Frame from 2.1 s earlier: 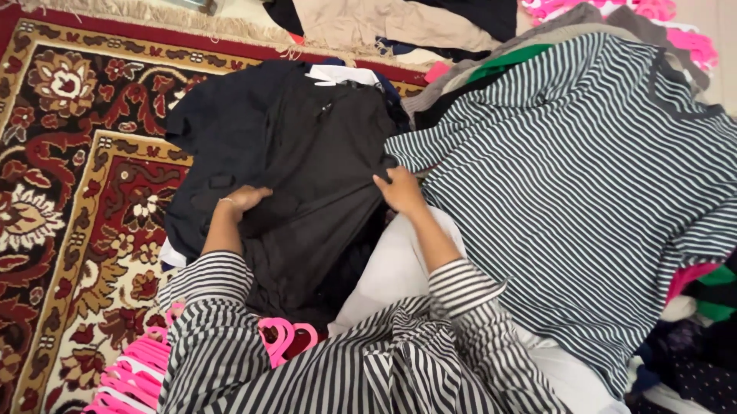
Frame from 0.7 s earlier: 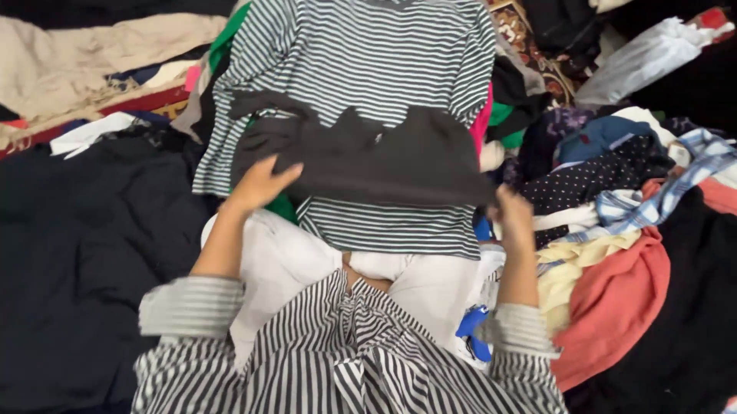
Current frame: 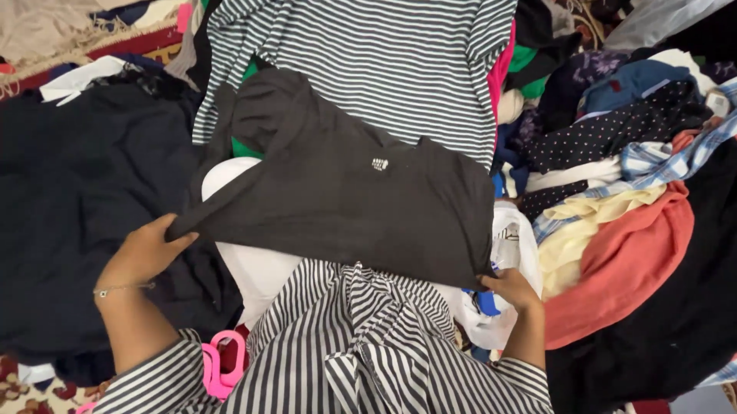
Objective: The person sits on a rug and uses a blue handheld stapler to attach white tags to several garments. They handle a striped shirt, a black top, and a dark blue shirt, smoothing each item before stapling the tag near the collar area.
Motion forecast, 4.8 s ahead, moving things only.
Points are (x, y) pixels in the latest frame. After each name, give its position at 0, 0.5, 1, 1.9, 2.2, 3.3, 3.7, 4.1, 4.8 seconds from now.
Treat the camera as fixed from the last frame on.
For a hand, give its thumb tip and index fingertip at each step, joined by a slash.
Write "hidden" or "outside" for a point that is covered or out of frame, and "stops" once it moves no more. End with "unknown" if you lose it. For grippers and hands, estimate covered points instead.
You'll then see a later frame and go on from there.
blue tagging gun: (485, 301) (485, 301) (485, 301) (485, 301) (498, 276) (528, 320) (529, 315) (550, 302) (430, 219)
white tag with striped back: hidden hidden hidden hidden hidden hidden (498, 283) (519, 257) (394, 193)
left hand: (194, 236)/(182, 225) (295, 150)/(299, 148) (303, 136)/(298, 131) (471, 228)/(481, 231) (497, 275)/(510, 281) (475, 283)/(483, 282) (479, 286)/(491, 283) (505, 270)/(519, 253) (390, 194)/(399, 177)
right hand: (483, 280)/(490, 288) (471, 182)/(471, 178) (444, 150)/(448, 148) (511, 282)/(517, 276) (489, 289)/(512, 275) (526, 308)/(528, 303) (523, 304)/(529, 300) (546, 297)/(538, 285) (424, 217)/(414, 211)

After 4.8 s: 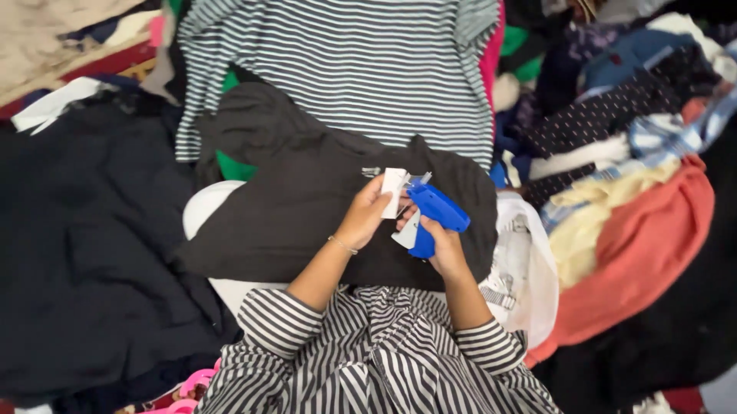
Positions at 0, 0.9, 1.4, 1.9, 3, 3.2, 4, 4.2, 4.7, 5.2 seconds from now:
black long-sleeved top: (328, 207) (328, 207) (328, 207) (328, 207) (344, 219) (343, 219) (347, 220) stops
blue tagging gun: (432, 215) (385, 205) (394, 218) (414, 207) (395, 208) (395, 208) (396, 208) (399, 207) (404, 204) (400, 198)
white tag with striped back: (393, 192) (359, 192) (365, 217) (391, 200) (376, 197) (376, 197) (376, 199) (380, 196) stops
left hand: (389, 193)/(395, 175) (353, 185)/(353, 179) (368, 206)/(367, 199) (359, 171)/(353, 160) (371, 171)/(374, 166) (376, 177)/(377, 166) (375, 181)/(379, 175) stops
right hand: (425, 215)/(415, 208) (378, 208)/(372, 202) (388, 225)/(378, 212) (407, 210)/(398, 198) (381, 215)/(390, 181) (381, 215)/(390, 182) (382, 215)/(390, 183) (386, 211)/(395, 179) (391, 207)/(394, 188) (385, 195)/(382, 205)

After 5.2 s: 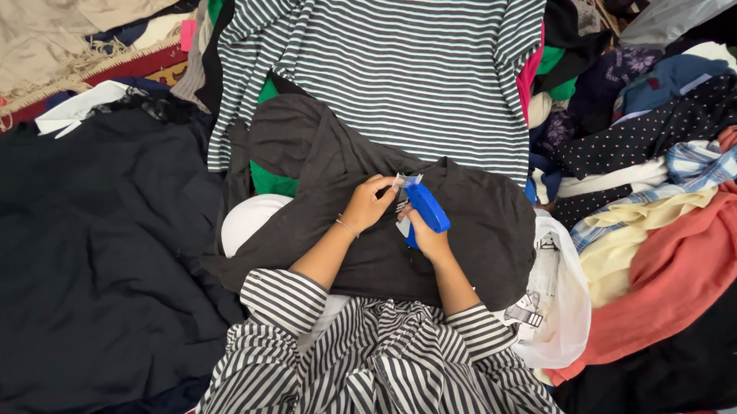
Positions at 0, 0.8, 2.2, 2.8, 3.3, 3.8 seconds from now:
black long-sleeved top: (370, 232) (369, 232) (373, 214) stops
blue tagging gun: (424, 209) (419, 206) (470, 241) (579, 291) (505, 296) (507, 294)
left hand: (393, 192)/(402, 184) (400, 192)/(398, 180) (431, 216)/(433, 192) (547, 381)/(570, 355) (527, 333)/(522, 297) (461, 213)/(468, 205)
right hand: (406, 206)/(402, 216) (402, 205)/(401, 216) (484, 259)/(475, 236) (592, 305)/(608, 278) (519, 322)/(539, 299) (533, 224)/(542, 220)

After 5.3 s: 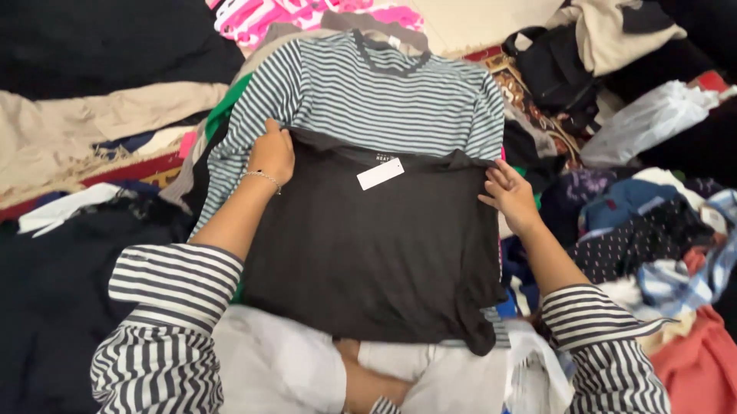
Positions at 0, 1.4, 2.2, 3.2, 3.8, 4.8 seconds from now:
black long-sleeved top: (374, 241) (371, 146) (379, 147) (370, 161) (360, 195) (366, 230)
white tag with striped back: (380, 174) (390, 86) stops
left hand: (281, 131)/(274, 132) (263, 121)/(263, 117) (323, 230)/(295, 203) (278, 245)/(268, 240) (275, 267)/(245, 262) (282, 309)/(261, 299)
right hand: (487, 186)/(501, 161) (461, 168)/(458, 168) (442, 239)/(444, 209) (425, 234)/(429, 236) (439, 282)/(456, 278) (479, 361)/(479, 350)

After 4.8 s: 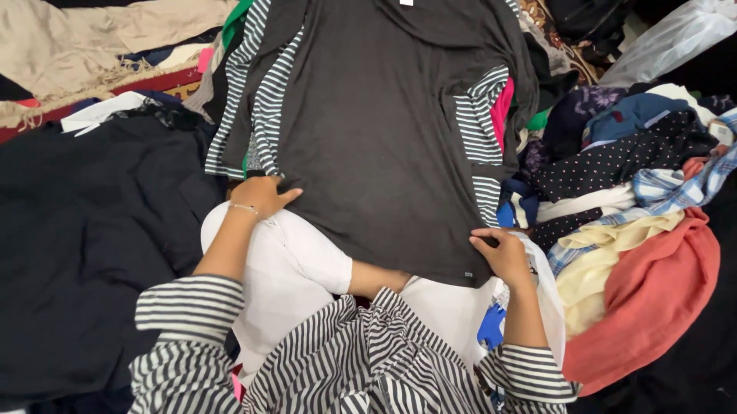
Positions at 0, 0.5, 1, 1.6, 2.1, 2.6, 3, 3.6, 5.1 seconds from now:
black long-sleeved top: (374, 127) (364, 127) (343, 104) stops
dark blue shirt: (86, 247) (86, 247) (86, 247) (86, 247) (79, 270) (78, 263) (83, 255) (63, 262) (95, 260)
left hand: (296, 189)/(277, 184) (245, 190)/(232, 174) (141, 222)/(135, 217) (63, 317)/(59, 316) outside outside (1, 318)/outside outside outside
right hand: (471, 242)/(472, 234) (485, 261)/(474, 245) (338, 213)/(331, 200) (167, 275)/(173, 250) (182, 269)/(200, 248) (145, 260)/(163, 259) (163, 253)/(188, 239) (178, 262)/(181, 239) (183, 206)/(203, 197)

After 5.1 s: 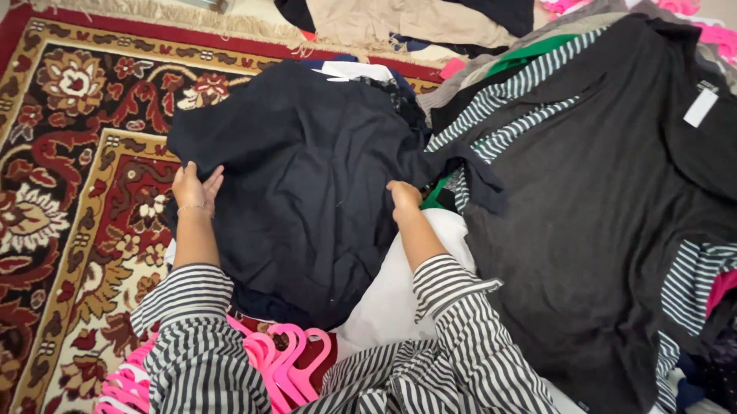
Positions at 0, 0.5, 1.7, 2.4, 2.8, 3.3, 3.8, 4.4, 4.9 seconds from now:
dark blue shirt: (311, 184) (314, 183) (676, 256) (543, 333) (558, 342) stops
left hand: (188, 159)/(183, 159) (181, 166)/(181, 173) (455, 143)/(475, 135) (334, 256)/(346, 261) (364, 233)/(357, 230) outside outside outside outside
right hand: (383, 186)/(397, 188) (404, 178)/(394, 171) outside outside outside outside outside outside outside

